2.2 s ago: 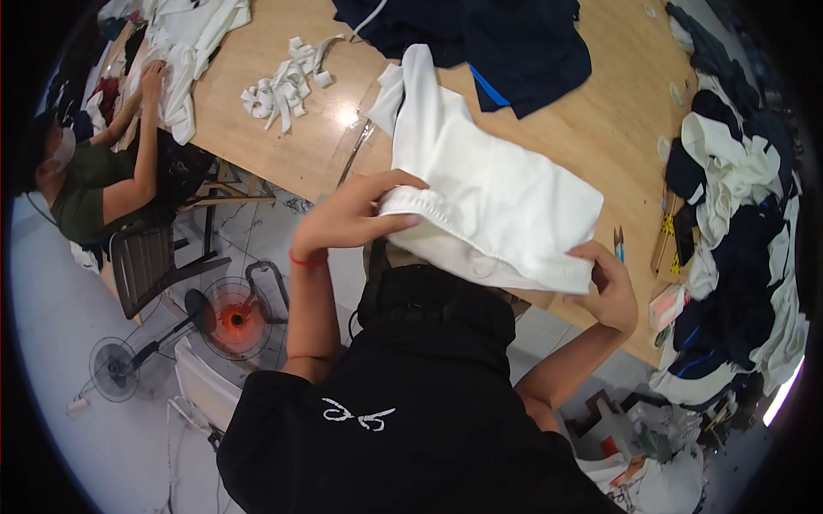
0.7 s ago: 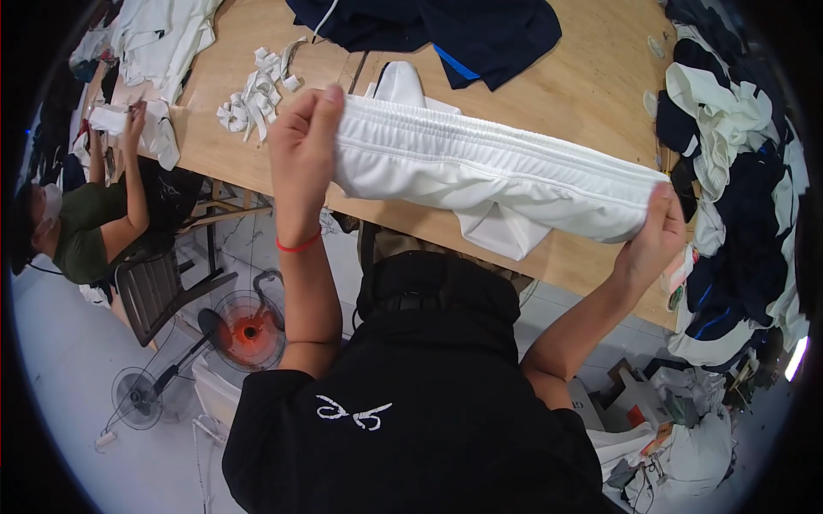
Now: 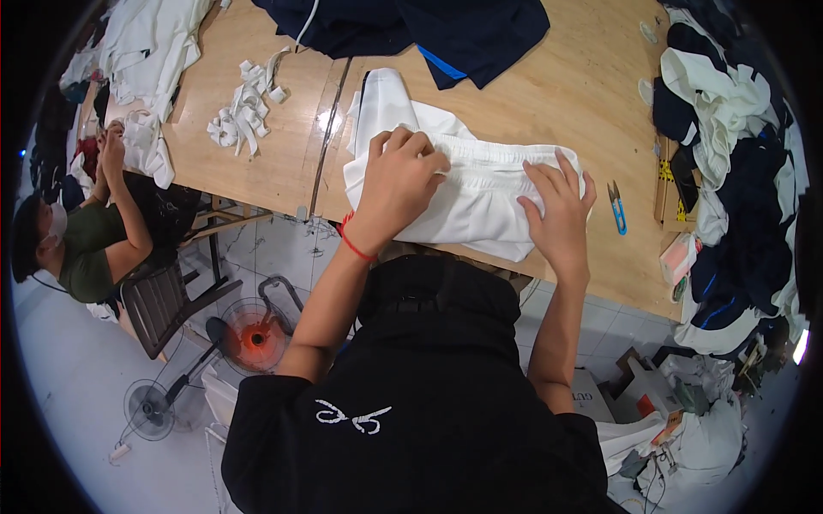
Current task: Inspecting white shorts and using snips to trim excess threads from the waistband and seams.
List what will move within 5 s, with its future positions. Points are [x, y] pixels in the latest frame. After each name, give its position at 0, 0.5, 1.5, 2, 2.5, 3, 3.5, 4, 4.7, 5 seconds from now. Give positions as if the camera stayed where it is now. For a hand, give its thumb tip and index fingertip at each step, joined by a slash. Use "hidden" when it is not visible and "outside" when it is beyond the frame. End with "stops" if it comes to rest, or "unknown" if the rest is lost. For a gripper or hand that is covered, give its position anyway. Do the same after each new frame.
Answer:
white shorts: [465, 182] [459, 183] [455, 177] [490, 187] [473, 199] [439, 172] [430, 170] [435, 157] [398, 164] [460, 161]
left hand: [436, 180]/[445, 166] [423, 226]/[426, 222] [384, 177]/[372, 171] [445, 191]/[438, 177] [366, 153]/[385, 178] [276, 123]/[266, 114] [488, 148]/[487, 126] [372, 162]/[409, 111] [247, 118]/[270, 80] [353, 50]/[344, 36]
right hand: [530, 197]/[531, 175] [512, 242]/[511, 251] [552, 193]/[564, 178] [592, 194]/[584, 196] [599, 189]/[597, 192] [615, 187]/[612, 178] [536, 197]/[537, 186] [537, 184]/[549, 140] [574, 250]/[587, 243] [602, 188]/[602, 173]

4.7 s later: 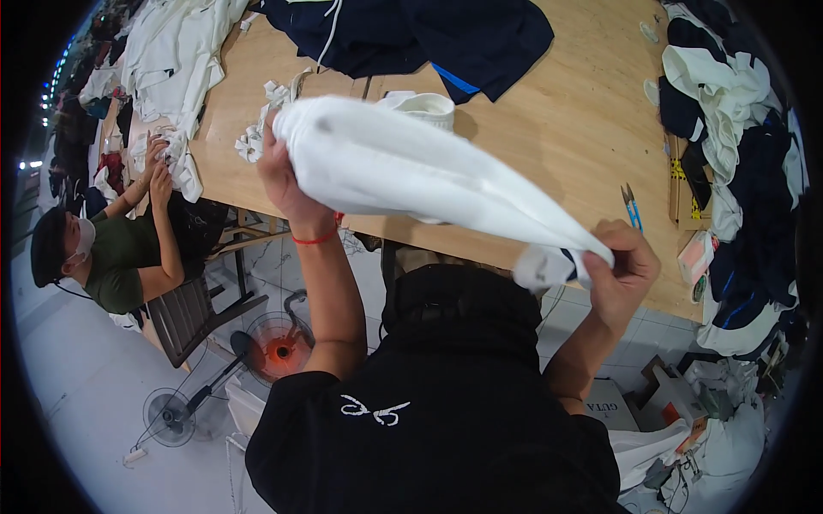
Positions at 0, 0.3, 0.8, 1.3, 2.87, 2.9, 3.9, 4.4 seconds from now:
white shorts: [418, 173] [476, 172] [470, 164] [474, 162] [469, 158] [467, 157] [462, 144] [462, 145]
blue thread snips: [631, 207] [631, 207] [631, 207] [631, 207] [631, 207] [631, 207] [625, 209] [543, 232]
left hand: [277, 135]/[297, 101] [371, 71]/[362, 59] [530, 270]/[520, 258] [415, 170]/[430, 167] [400, 180]/[389, 136] [405, 181]/[388, 135] [487, 204]/[406, 134] [484, 206]/[404, 134]
right hand: [586, 248]/[598, 241] [613, 189]/[612, 175] [569, 229]/[574, 216] [601, 218]/[577, 209] [593, 212]/[574, 193] [591, 213]/[574, 194] [622, 222]/[629, 211] [535, 228]/[541, 221]

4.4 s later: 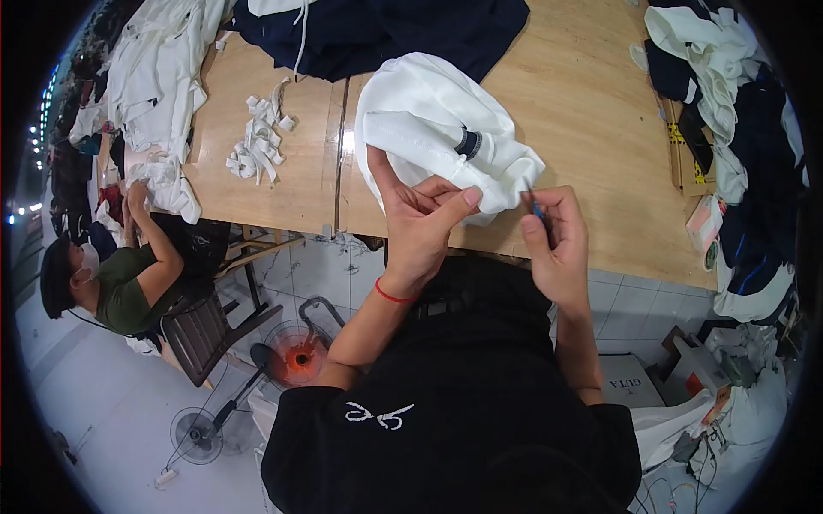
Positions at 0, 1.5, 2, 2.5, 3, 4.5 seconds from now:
blue thread snips: [538, 213] [537, 234] [547, 248] [548, 255] [537, 234] [519, 225]
left hand: [472, 193]/[383, 131] [474, 206]/[376, 137] [462, 216]/[390, 134] [459, 219]/[407, 133] [451, 189]/[382, 133] [456, 208]/[379, 136]
right hand: [529, 210]/[535, 202] [501, 222]/[509, 213] [510, 239]/[519, 234] [513, 245]/[522, 241] [512, 228]/[517, 218] [498, 220]/[514, 221]

